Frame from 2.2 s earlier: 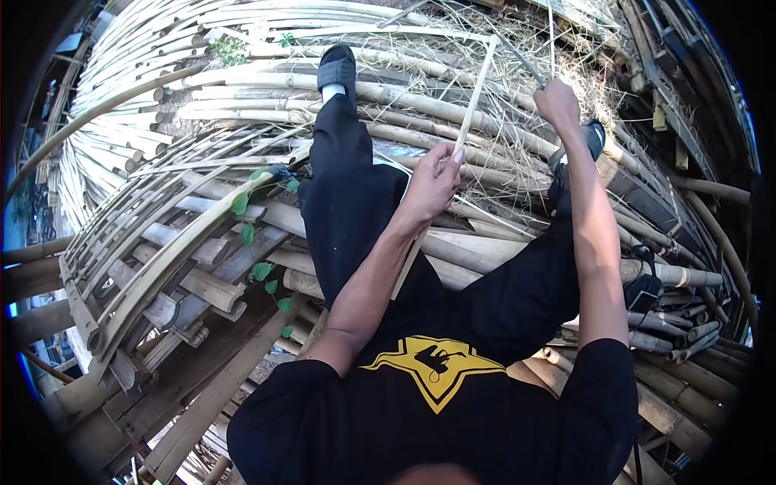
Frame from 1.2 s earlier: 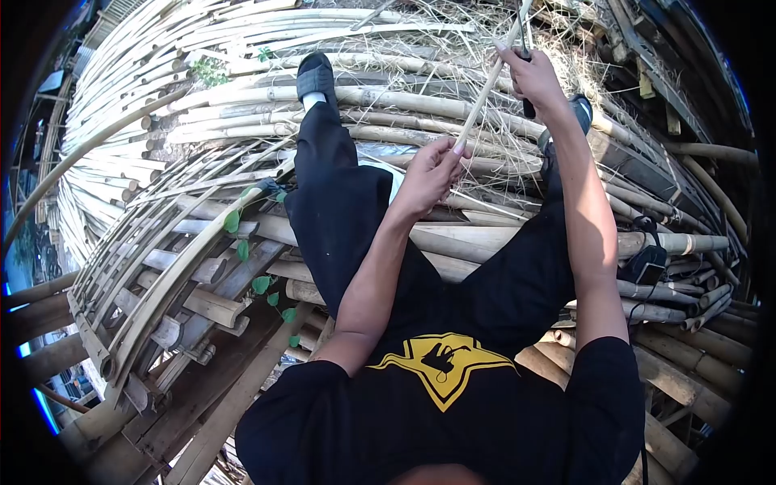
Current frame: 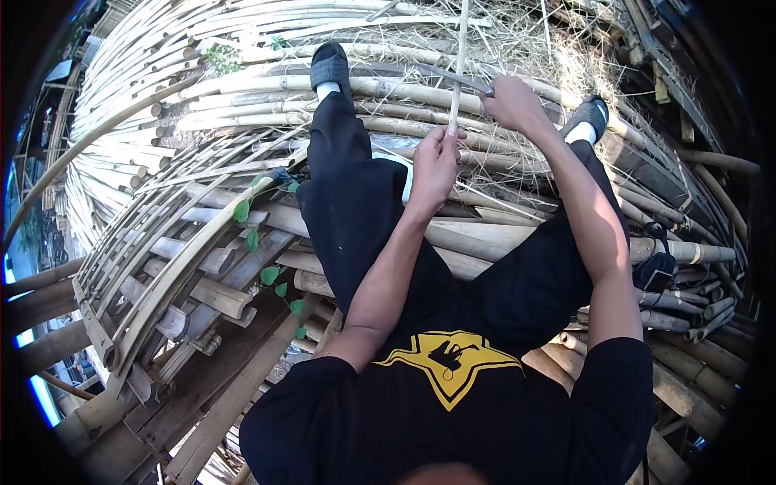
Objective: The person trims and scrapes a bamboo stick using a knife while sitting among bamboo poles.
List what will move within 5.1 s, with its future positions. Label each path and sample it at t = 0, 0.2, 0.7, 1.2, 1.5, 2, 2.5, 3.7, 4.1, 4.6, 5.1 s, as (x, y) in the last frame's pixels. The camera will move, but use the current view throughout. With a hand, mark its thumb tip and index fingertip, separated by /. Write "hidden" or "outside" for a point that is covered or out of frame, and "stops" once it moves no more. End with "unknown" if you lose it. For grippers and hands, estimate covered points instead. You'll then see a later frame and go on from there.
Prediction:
thin bamboo stick: (456, 103) (445, 91) (473, 97) (463, 92) (466, 102) (452, 91) (453, 93) (451, 91) (473, 100) (452, 89) (444, 93)
knife with black handle: (475, 86) (455, 112) (498, 63) (466, 103) (479, 84) (469, 110) (469, 114) (465, 111) (529, 50) (469, 110) (467, 109)
left hand: (453, 133)/(464, 141) (446, 125)/(455, 127) (467, 132)/(474, 139) (458, 131)/(464, 140) (466, 137)/(470, 147) (451, 123)/(458, 124) (452, 125)/(461, 130) (450, 123)/(458, 134) (465, 139)/(469, 153) (451, 127)/(457, 131) (443, 127)/(451, 132)
right hand: (490, 100)/(500, 103) (476, 124)/(486, 125) (512, 78)/(520, 81) (486, 114)/(495, 113) (500, 99)/(509, 98) (491, 118)/(499, 115) (486, 123)/(496, 119) (484, 123)/(492, 119) (534, 63)/(544, 75) (478, 119)/(485, 116) (472, 114)/(486, 118)

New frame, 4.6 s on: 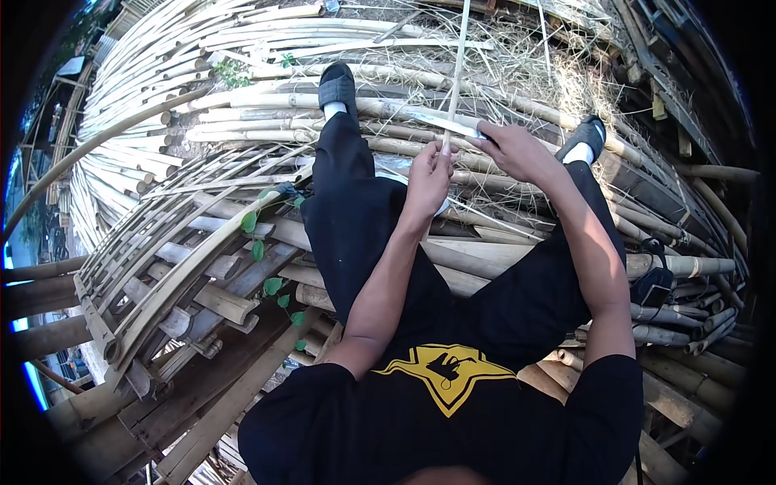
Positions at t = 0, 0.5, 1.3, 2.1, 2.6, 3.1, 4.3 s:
thin bamboo stick: (452, 112) (444, 116) (434, 114) (450, 124) (444, 120) stops
knife with black handle: (468, 132) (466, 131) (450, 138) (463, 144) (460, 140) (470, 131) (479, 138)
left hand: (451, 148)/(457, 152) (443, 148)/(450, 153) (438, 148)/(444, 153) (448, 152)/(455, 160) (444, 153)/(444, 157) stops
right hand: (476, 141)/(483, 137) (471, 136)/(484, 139) (458, 142)/(475, 148) (471, 140)/(488, 143) (463, 143)/(485, 152) (467, 130)/(489, 157) (490, 150)/(494, 141)

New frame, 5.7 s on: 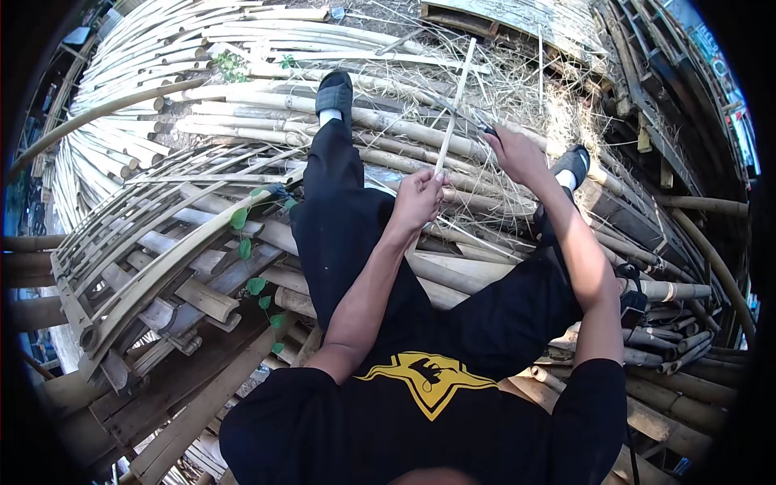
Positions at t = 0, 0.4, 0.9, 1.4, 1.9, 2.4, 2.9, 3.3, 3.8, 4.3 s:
thin bamboo stick: (445, 145) (451, 143) (439, 141) (436, 143) (470, 134) (496, 131) (497, 138) (466, 105) (457, 102) (452, 105)
knife with black handle: (480, 126) (463, 158) (451, 170) (573, 124) (527, 99) (534, 106) (531, 114) (470, 123) (464, 124) (489, 100)
left hand: (443, 175)/(449, 185) (440, 174)/(445, 184) (438, 170)/(444, 179) (436, 171)/(444, 178) (474, 153)/(478, 157) (494, 132)/(496, 148) (480, 151)/(484, 168) (455, 118)/(465, 130) (445, 114)/(450, 127) (441, 113)/(447, 129)
right hand: (488, 136)/(499, 136) (482, 162)/(493, 154) (467, 179)/(478, 175) (575, 132)/(576, 137) (522, 108)/(515, 122) (512, 111)/(511, 121) (512, 116)/(515, 136) (481, 136)/(486, 142) (480, 135)/(486, 144) (499, 110)/(507, 127)

